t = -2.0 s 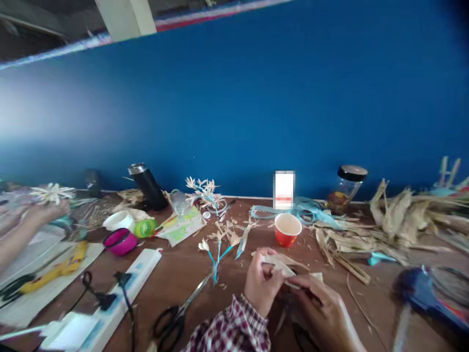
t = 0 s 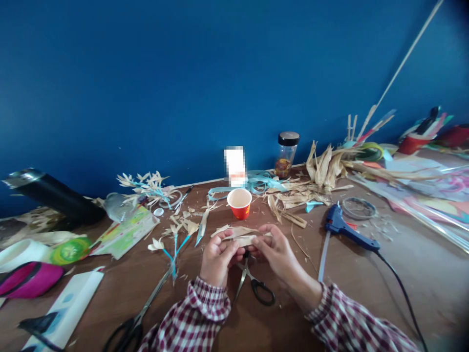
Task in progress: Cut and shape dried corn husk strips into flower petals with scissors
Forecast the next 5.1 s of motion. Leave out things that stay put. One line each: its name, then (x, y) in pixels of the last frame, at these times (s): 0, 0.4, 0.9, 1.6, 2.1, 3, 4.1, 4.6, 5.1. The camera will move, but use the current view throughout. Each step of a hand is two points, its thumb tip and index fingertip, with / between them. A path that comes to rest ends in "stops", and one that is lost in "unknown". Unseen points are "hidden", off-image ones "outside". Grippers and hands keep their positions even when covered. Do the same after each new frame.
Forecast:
left hand: (242, 240)/(231, 233) (248, 247)/(241, 234) (247, 245)/(244, 249) (248, 245)/(249, 249) (249, 246)/(246, 255) (239, 238)/(237, 238) (246, 246)/(245, 251) (234, 237)/(234, 242) (247, 245)/(244, 240)
right hand: (254, 236)/(261, 231) (253, 242)/(259, 235) (251, 241)/(255, 236) (255, 236)/(261, 234) (253, 238)/(259, 235) (248, 243)/(252, 248) (245, 246)/(249, 250) (246, 247)/(250, 249) (253, 238)/(258, 234)

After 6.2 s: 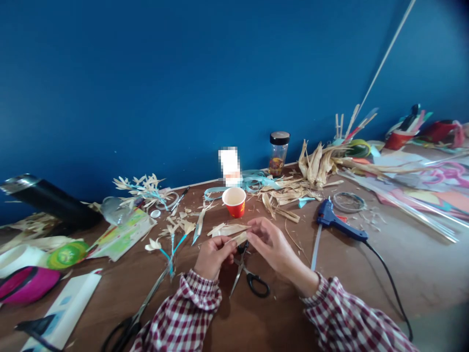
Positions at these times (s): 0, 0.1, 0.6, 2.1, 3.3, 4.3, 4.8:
small black-handled scissors: (245, 270) (245, 270) (245, 270) (240, 269) (232, 268) (228, 262) (230, 259)
wide corn husk strip: (240, 239) (241, 242) (243, 249) (194, 222) (188, 221) (206, 227) (204, 225)
left hand: (240, 240)/(236, 245) (242, 243)/(238, 248) (245, 250)/(244, 247) (197, 222)/(192, 225) (192, 225)/(189, 225) (205, 225)/(203, 230) (205, 225)/(203, 231)
right hand: (250, 234)/(249, 227) (247, 238)/(248, 231) (249, 238)/(251, 224) (258, 296)/(258, 276) (247, 267)/(242, 266) (238, 268)/(227, 267) (243, 258)/(228, 264)

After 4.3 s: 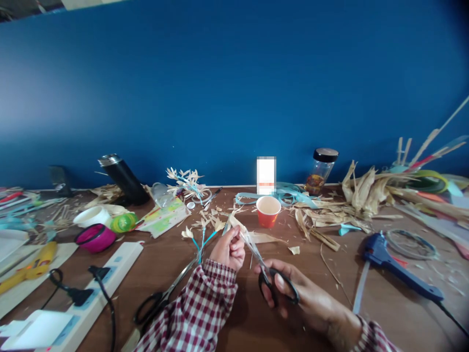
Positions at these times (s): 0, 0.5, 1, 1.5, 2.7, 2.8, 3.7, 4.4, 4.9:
small black-handled scissors: (265, 268) (267, 266) (275, 261) (272, 262) (272, 262) (273, 262) (273, 260) (275, 261) (268, 261)
wide corn husk strip: (239, 228) (238, 226) (238, 225) (235, 223) (236, 224) (236, 224) (241, 226) (242, 227) (232, 220)
right hand: (275, 278)/(259, 273) (280, 270)/(260, 271) (290, 267)/(269, 268) (290, 269)/(267, 271) (289, 268)/(268, 272) (289, 268)/(268, 272) (288, 265)/(269, 269) (286, 265)/(273, 269) (281, 277)/(269, 257)

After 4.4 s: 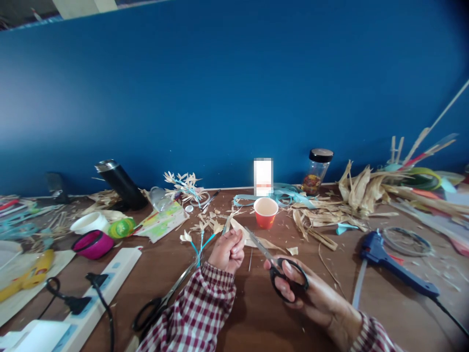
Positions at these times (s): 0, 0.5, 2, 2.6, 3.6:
small black-handled scissors: (273, 262) (267, 262) (268, 286) stops
wide corn husk strip: (240, 229) (229, 223) (253, 243) (244, 204) hidden
narrow corn husk strip: hidden hidden (279, 240) (269, 249) (262, 255)
left hand: (243, 231)/(236, 237) (232, 224)/(226, 229) (255, 242)/(248, 246) (246, 205)/(241, 204) (220, 214)/(218, 214)
right hand: (282, 266)/(271, 271) (280, 278)/(267, 259) (280, 249)/(281, 265) (269, 258)/(269, 262) (268, 266)/(267, 274)

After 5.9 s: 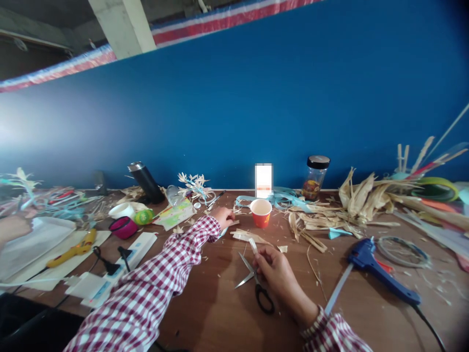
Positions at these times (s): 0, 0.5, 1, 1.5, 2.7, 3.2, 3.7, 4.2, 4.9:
small black-handled scissors: (254, 275) (254, 275) (254, 275) (254, 275) (254, 275) (254, 275) (254, 275) (254, 275) (253, 285)
narrow corn husk strip: (254, 245) (255, 245) (260, 240) (261, 236) (264, 238) (265, 241) (268, 234) hidden hidden
small corn husk petal piece: hidden (239, 230) (242, 225) (256, 240) (250, 237) (256, 237) (248, 230) (229, 237) (225, 243)
left hand: (232, 221)/(234, 222) (238, 234)/(239, 233) (243, 228)/(245, 227) (261, 240)/(260, 241) (254, 235)/(254, 241) (258, 240)/(259, 239) (252, 235)/(253, 237) (235, 241)/(235, 241) (231, 247)/(229, 245)
right hand: (255, 253)/(254, 259) (255, 251)/(254, 258) (262, 249)/(261, 241) (262, 244)/(261, 250) (259, 247)/(257, 247) (259, 247)/(259, 252) (267, 245)/(266, 244) (267, 258)/(267, 255) (267, 306)/(266, 292)

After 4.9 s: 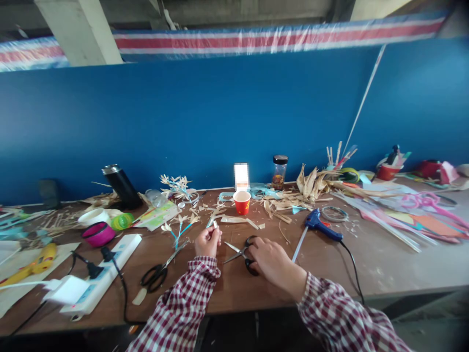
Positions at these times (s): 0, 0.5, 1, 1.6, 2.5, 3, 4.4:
small black-handled scissors: (242, 253) (243, 255) (252, 247) (277, 219) (277, 209) (271, 214) (271, 213)
small corn husk petal piece: (215, 225) (215, 224) (213, 225) (216, 225) (228, 231) stops
left hand: (221, 226)/(219, 228) (221, 227)/(220, 228) (218, 227)/(218, 228) (221, 227)/(221, 231) (231, 232)/(231, 237) stops
right hand: (254, 263)/(253, 254) (258, 259)/(256, 256) (265, 249)/(266, 251) (285, 221)/(289, 225) (283, 209)/(285, 212) (270, 212)/(270, 211) (280, 200)/(284, 200)

